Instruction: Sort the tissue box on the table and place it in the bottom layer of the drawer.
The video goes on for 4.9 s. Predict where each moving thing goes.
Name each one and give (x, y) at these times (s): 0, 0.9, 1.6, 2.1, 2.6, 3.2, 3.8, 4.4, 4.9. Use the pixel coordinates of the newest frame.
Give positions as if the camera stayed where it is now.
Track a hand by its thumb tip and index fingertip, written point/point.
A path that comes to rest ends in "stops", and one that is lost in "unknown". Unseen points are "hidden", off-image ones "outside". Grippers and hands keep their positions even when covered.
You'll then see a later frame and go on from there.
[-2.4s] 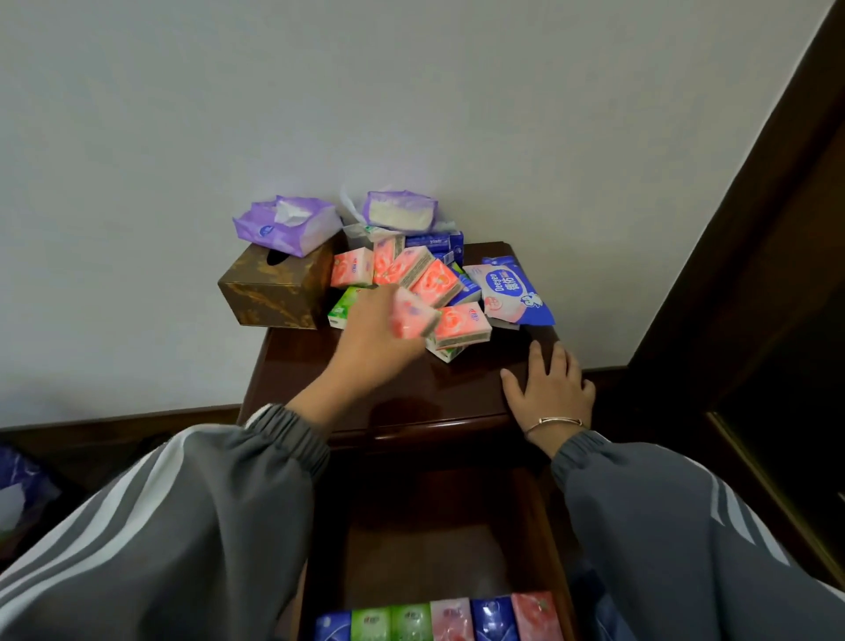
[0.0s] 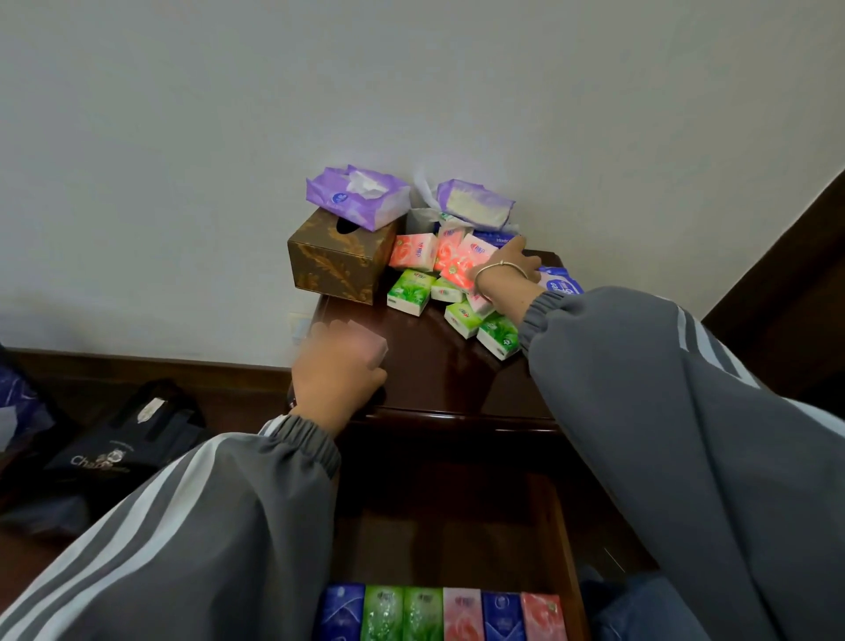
pair of pink tissue packs: (367, 344) (362, 341) (363, 340) (362, 338) (380, 425) (380, 548) (376, 563) stops
pair of pink tissue packs: (475, 284) (496, 285) (434, 287) (417, 276) (586, 504) (516, 554) (504, 535) (498, 535) (495, 520)
left hand: (384, 367)/(341, 330) (379, 367)/(339, 337) (382, 365)/(341, 332) (380, 362)/(340, 331) (409, 434)/(387, 389) (404, 552)/(392, 530) (400, 564)/(383, 544) stops
right hand: (474, 270)/(516, 247) (506, 265)/(531, 262) (420, 274)/(436, 264) (410, 256)/(426, 246) (613, 486)/(563, 456) (505, 536)/(502, 516) (505, 511)/(494, 491) (510, 514)/(507, 500) (498, 551)/(494, 482)

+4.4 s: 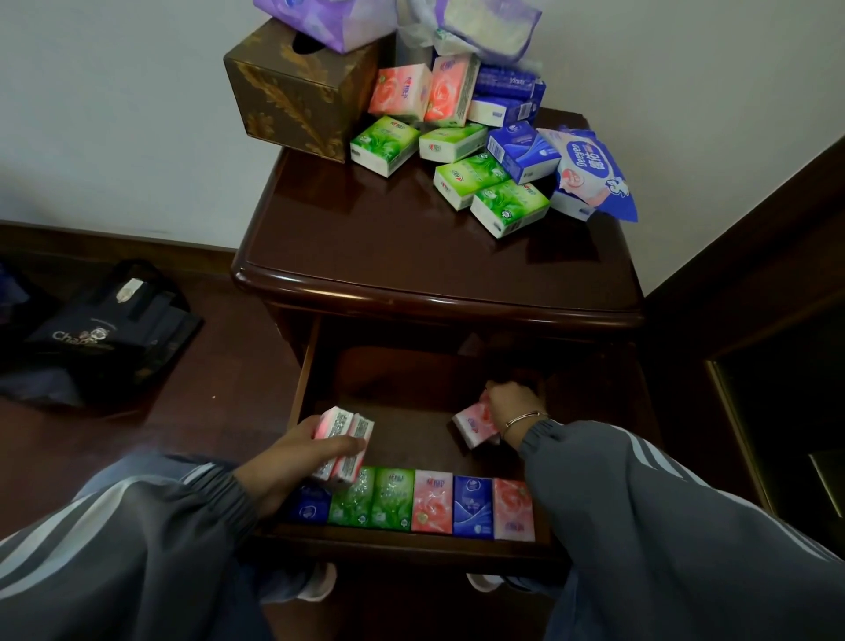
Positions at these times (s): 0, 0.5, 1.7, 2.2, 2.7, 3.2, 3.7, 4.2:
pair of pink tissue packs: (342, 444) (340, 445) (338, 446) (340, 448) (341, 448) (395, 413) (452, 436) (457, 451)
pair of pink tissue packs: (475, 424) (473, 410) (489, 444) (497, 452) (504, 464) (506, 458) stops
left hand: (365, 445)/(352, 426) (361, 447)/(349, 427) (360, 448)/(347, 427) (361, 450)/(349, 429) (364, 450)/(350, 427) (428, 452)/(378, 377) (297, 428)/(261, 395) (312, 434)/(304, 420)
right hand: (490, 406)/(490, 394) (473, 439)/(478, 375) (498, 471)/(472, 406) (498, 443)/(482, 424) (523, 459)/(473, 432) (392, 420)/(395, 397) (460, 432)/(449, 403) (457, 444)/(434, 417)

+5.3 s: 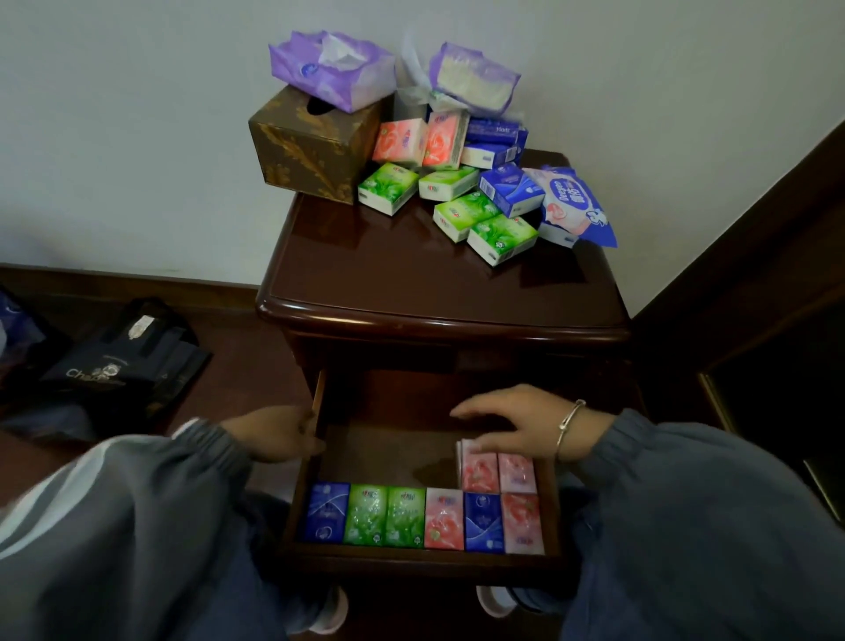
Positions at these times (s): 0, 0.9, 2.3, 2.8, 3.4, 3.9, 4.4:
green tissue pack: (388, 188) (378, 183) (404, 166) (357, 210) (293, 269) (307, 331) (283, 412)
green tissue pack: (449, 184) (449, 184) (433, 216) (447, 204) (326, 276) (342, 336) (314, 418)
light green tissue pack: (465, 215) (465, 215) (476, 238) (482, 244) (484, 251) (510, 278) (425, 443)
green tissue pack: (502, 238) (508, 236) (527, 235) (514, 257) (551, 252) (548, 265) (436, 483)
left hand: (323, 444)/(321, 434) (442, 202)/(441, 180) (428, 188)/(382, 149) (451, 232)/(426, 176) (324, 289)/(285, 238) (337, 352)/(308, 297) (308, 435)/(294, 386)
right hand: (467, 447)/(449, 412) (468, 255)/(479, 230) (472, 250)/(484, 248) (489, 245)/(493, 252) (457, 268)/(497, 238) (500, 302)/(521, 267) (433, 435)/(419, 444)

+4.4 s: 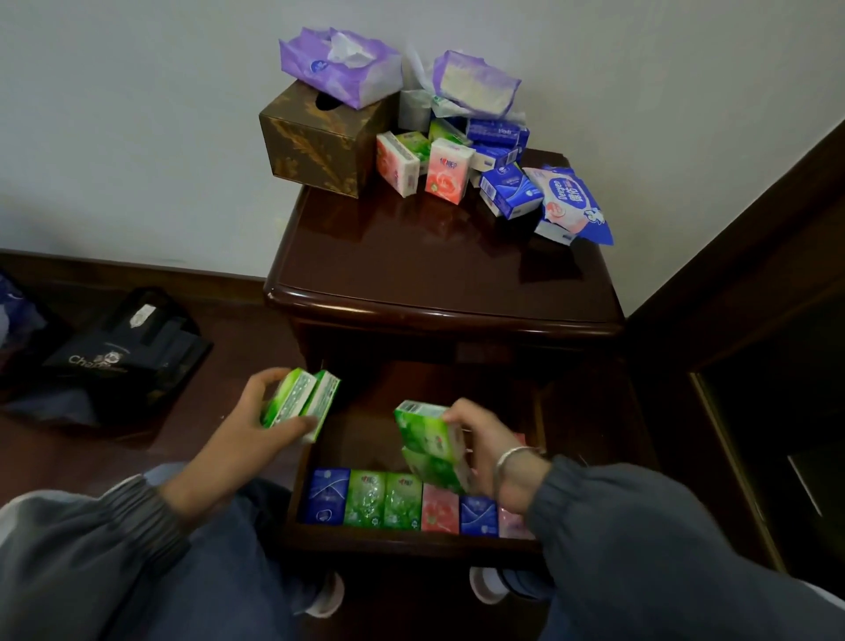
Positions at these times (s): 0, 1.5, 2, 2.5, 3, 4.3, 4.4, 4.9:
green tissue pack: (288, 398) (298, 416) (300, 420) (320, 418) (401, 412) (403, 448) stops
green tissue pack: (318, 403) (324, 420) (326, 425) (343, 422) (416, 437) (436, 446) stops
light green tissue pack: (425, 430) (395, 450) (388, 450) (404, 451) (403, 464) hidden hidden hidden
left hand: (313, 420)/(299, 372) (320, 432)/(302, 397) (323, 437)/(306, 400) (340, 436)/(320, 391) (411, 421)/(402, 390) (395, 453)/(397, 419) (394, 453)/(396, 420) (404, 459)/(403, 413)
right hand: (434, 421)/(419, 430) (426, 453)/(413, 423) (399, 463)/(375, 446) (392, 412)/(394, 404) (417, 413)/(418, 407) (437, 435)/(442, 420) (442, 440)/(445, 423) (440, 449)/(441, 415)

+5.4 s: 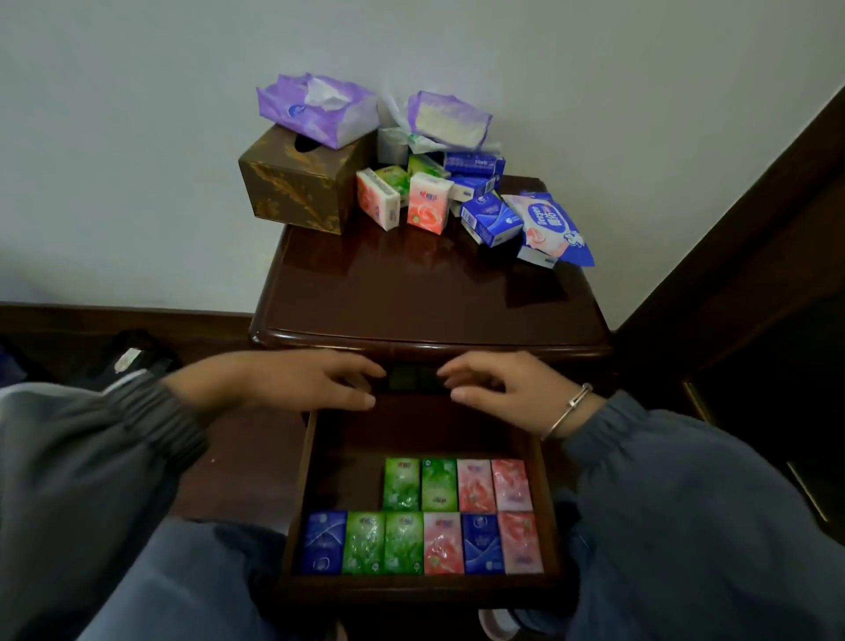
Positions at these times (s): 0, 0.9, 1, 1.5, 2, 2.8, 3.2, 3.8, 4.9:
pink tissue pack: (378, 198) (388, 220) (401, 210) (423, 242) (372, 250) (358, 341) (328, 385) (296, 455) (286, 453)
pink tissue pack: (428, 202) (428, 202) (428, 202) (435, 202) (373, 216) (323, 316) (285, 360) (262, 440) (253, 439)
blue tissue pack: (491, 219) (466, 229) (466, 233) (475, 238) (458, 242) (464, 247) (453, 252) (376, 454) (365, 453)
green tissue pack: (471, 231) (471, 231) (471, 231) (471, 231) (485, 214) (443, 267) (436, 259) (360, 467) (365, 491)
left hand: (375, 399)/(392, 375) (378, 200)/(387, 183) (389, 204)/(386, 180) (431, 247)/(435, 218) (382, 222)/(368, 222) (334, 304)/(342, 314) (294, 353)/(311, 354) (270, 430)/(279, 434) (255, 431)/(267, 434)
right hand: (453, 394)/(440, 375) (473, 253)/(471, 209) (475, 255)/(470, 212) (476, 257)/(476, 226) (446, 258)/(480, 216) (444, 249)/(470, 231) (434, 274)/(466, 240) (351, 476)/(382, 453) (361, 441)/(356, 436)

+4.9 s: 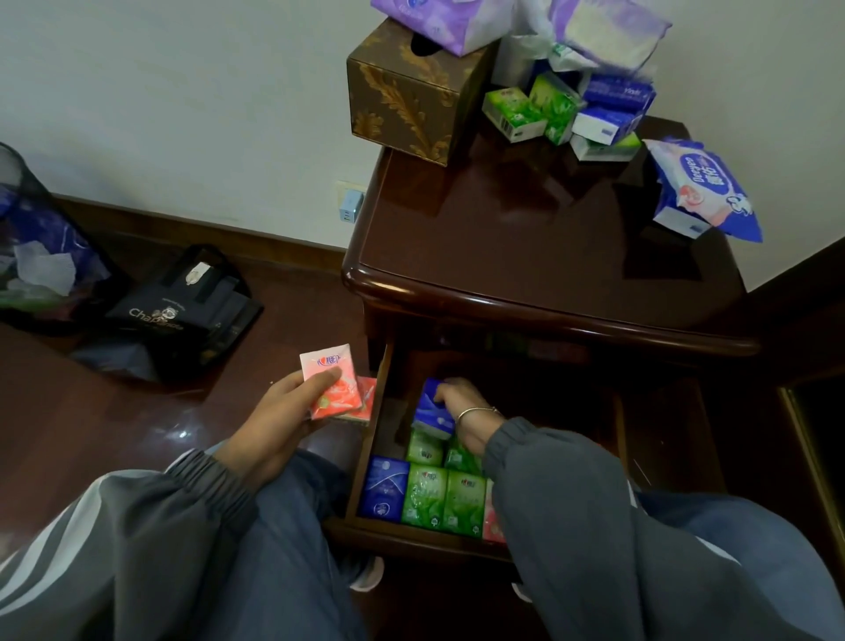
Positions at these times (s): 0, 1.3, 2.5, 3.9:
pink tissue pack: (360, 399) (375, 406) (406, 449) (405, 436)
pink tissue pack: (331, 381) (343, 387) (468, 415) (431, 439)
blue tissue pack: (434, 410) (396, 434) hidden hidden
left hand: (335, 373)/(343, 376) (350, 378)/(359, 383) (409, 415)/(420, 398) (394, 457)/(413, 412)
right hand: (431, 397)/(426, 391) (408, 404)/(407, 411) (478, 429)/(487, 415) (412, 472)/(443, 418)

